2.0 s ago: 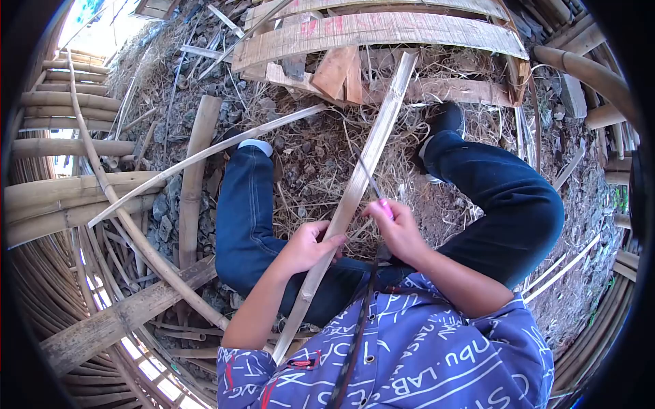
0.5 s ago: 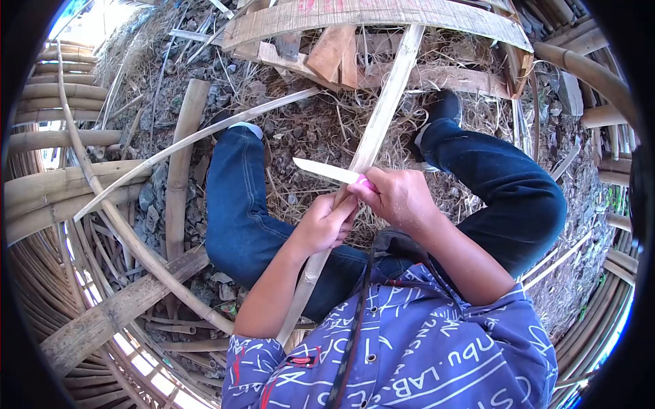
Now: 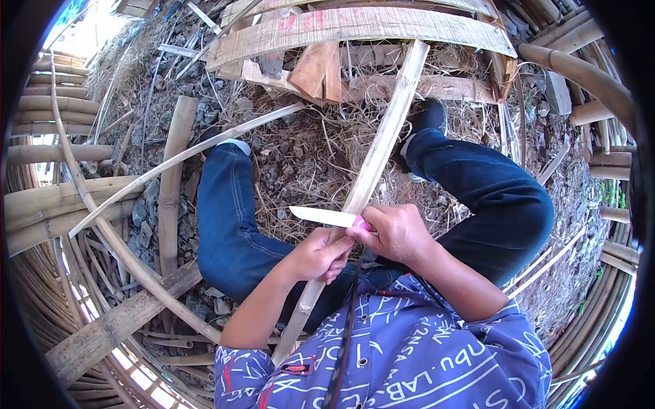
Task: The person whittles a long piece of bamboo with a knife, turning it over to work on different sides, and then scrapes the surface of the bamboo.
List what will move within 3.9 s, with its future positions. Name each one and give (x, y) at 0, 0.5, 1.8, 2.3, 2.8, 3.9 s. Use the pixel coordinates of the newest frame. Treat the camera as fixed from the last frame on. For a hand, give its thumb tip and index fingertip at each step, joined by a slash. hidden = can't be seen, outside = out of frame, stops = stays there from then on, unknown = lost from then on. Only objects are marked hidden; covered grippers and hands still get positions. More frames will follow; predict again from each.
long flat bamboo strip: (358, 197) (344, 183) (331, 192) stops
knife with pink handle: (340, 219) (321, 204) (355, 109) (321, 158) (338, 137) (363, 117)
left hand: (351, 233)/(344, 250) (332, 215)/(327, 242) (348, 233)/(322, 233) (347, 235)/(326, 234) (346, 239)/(326, 239) (347, 233)/(329, 240)
right hand: (353, 229)/(373, 224) (335, 221)/(360, 212) (364, 121)/(387, 127) (343, 164)/(363, 168) (345, 148)/(373, 147) (372, 134)/(392, 141)

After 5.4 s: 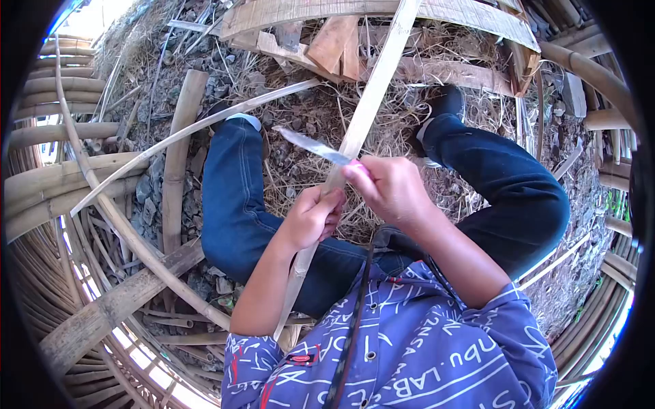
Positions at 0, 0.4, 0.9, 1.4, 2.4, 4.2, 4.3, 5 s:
long flat bamboo strip: (343, 167) (339, 169) (339, 167) (333, 170) (324, 174) (343, 136) stops
knife with pink handle: (327, 153) (351, 112) (387, 92) (331, 159) (452, 79) (346, 96) (395, 36) (377, 27)
left hand: (340, 186)/(334, 206) (339, 183)/(334, 205) (339, 182)/(334, 206) (343, 184)/(339, 197) (332, 186)/(327, 206) (345, 148)/(346, 167) stops
right hand: (346, 167)/(364, 176) (358, 123)/(386, 125) (394, 109)/(405, 122) (342, 170)/(370, 166) (452, 74)/(461, 105) (357, 108)/(388, 115) (400, 45)/(421, 67) (386, 35)/(417, 58)

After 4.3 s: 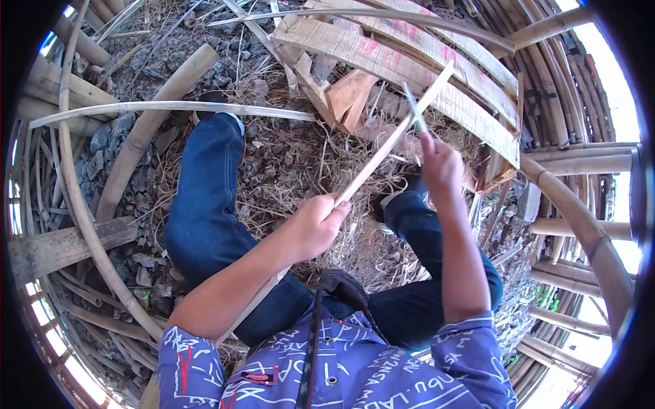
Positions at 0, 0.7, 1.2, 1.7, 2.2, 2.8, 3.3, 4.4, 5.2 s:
long flat bamboo strip: (350, 191) (350, 191) (352, 187) (351, 187) (351, 186) (342, 191) (332, 200) stops
knife with pink handle: (420, 121) (414, 109) (390, 137) (412, 119) (447, 113) (425, 121) (342, 169) (348, 156) (379, 143)
left hand: (348, 202)/(341, 217) (347, 201)/(338, 216) (347, 202)/(340, 216) (346, 200)/(339, 215) (346, 199)/(339, 215) (342, 199)/(337, 213) (344, 222)/(334, 228) (329, 236)/(320, 225) (317, 248)/(300, 261)
right hand: (421, 131)/(425, 154) (420, 121)/(429, 148) (398, 147)/(409, 164) (423, 127)/(432, 149) (445, 120)/(450, 145) (430, 133)/(440, 154) (350, 185)/(360, 204) (354, 171)/(354, 187) (385, 158)/(387, 177)

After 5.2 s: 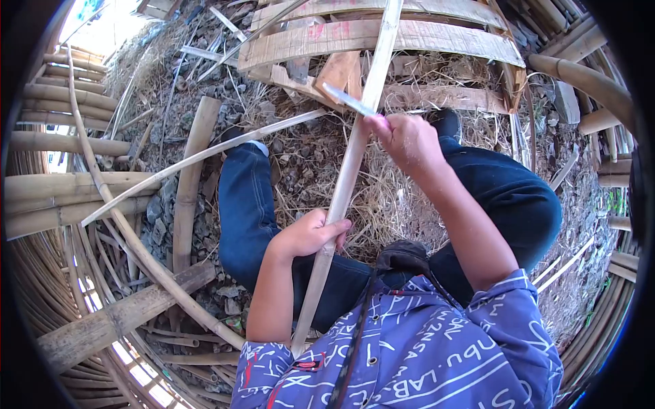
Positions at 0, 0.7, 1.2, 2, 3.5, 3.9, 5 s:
long flat bamboo strip: (347, 179) (351, 173) (349, 167) (354, 166) (347, 171) (353, 172) (383, 161)
knife with pink handle: (360, 107) (368, 99) (378, 60) (384, 53) (372, 67) (392, 60) (510, 91)
left hand: (348, 223)/(339, 240) (361, 219)/(347, 221) (353, 228)/(347, 229) (353, 239)/(352, 221) (345, 232)/(346, 206) (349, 235)/(350, 207) (363, 213)/(377, 177)
right hand: (369, 118)/(386, 134) (376, 111)/(391, 123) (388, 68)/(399, 88) (387, 60)/(411, 80) (381, 73)/(404, 81) (399, 65)/(422, 75) (510, 96)/(508, 132)

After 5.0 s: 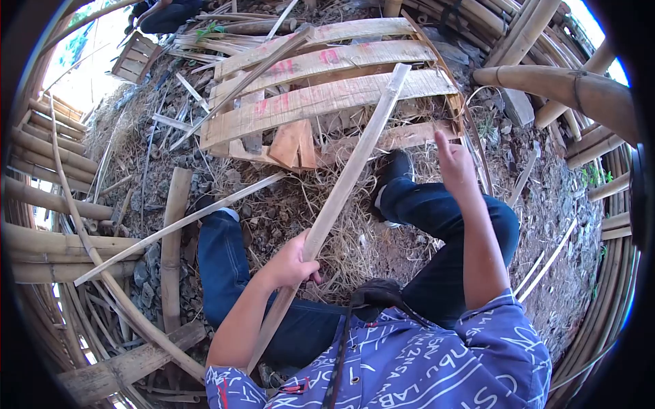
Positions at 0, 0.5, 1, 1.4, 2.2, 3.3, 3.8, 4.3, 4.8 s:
long flat bamboo strip: (327, 217) (331, 220) (332, 228) (327, 236) (322, 239) (321, 234) (326, 231) stops
knife with pink handle: (437, 125) (351, 173) (336, 196) (340, 195) (419, 114) (340, 174) (377, 123) (368, 144) (366, 147)
left hand: (317, 264)/(326, 231) (318, 260)/(322, 237) (315, 263)/(318, 242) (316, 263)/(312, 239) (306, 275)/(303, 255) (314, 264)/(311, 253) (315, 267)/(313, 256) (317, 266)/(316, 251) (316, 266)/(318, 248)
right hand: (436, 131)/(443, 163) (360, 181)/(382, 191) (340, 203)/(364, 213) (344, 197)/(370, 201) (419, 119)/(445, 137) (347, 177)/(369, 182) (379, 131)/(399, 147) (376, 144)/(394, 155) (373, 152)/(386, 158)

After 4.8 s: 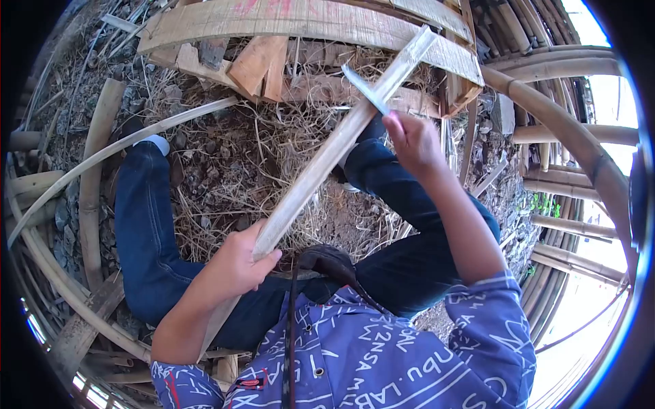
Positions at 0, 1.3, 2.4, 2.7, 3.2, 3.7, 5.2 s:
long flat bamboo strip: (300, 194) (292, 207) (314, 270) (318, 264) (326, 243) (326, 236) (337, 243)
knife with pink handle: (375, 100) (313, 166) (418, 280) (428, 282) (338, 211) (331, 219) (349, 208)
left hand: (278, 248)/(280, 220) (288, 247)/(286, 220) (345, 260)/(326, 263) (344, 260)/(330, 256) (345, 256)/(332, 259) (332, 252)/(327, 266) (343, 258)/(337, 274)
right hand: (385, 111)/(393, 122) (321, 185)/(335, 195) (424, 286)/(405, 302) (431, 292)/(409, 308) (357, 231)/(347, 229) (347, 232)/(358, 232) (358, 225)/(364, 228)

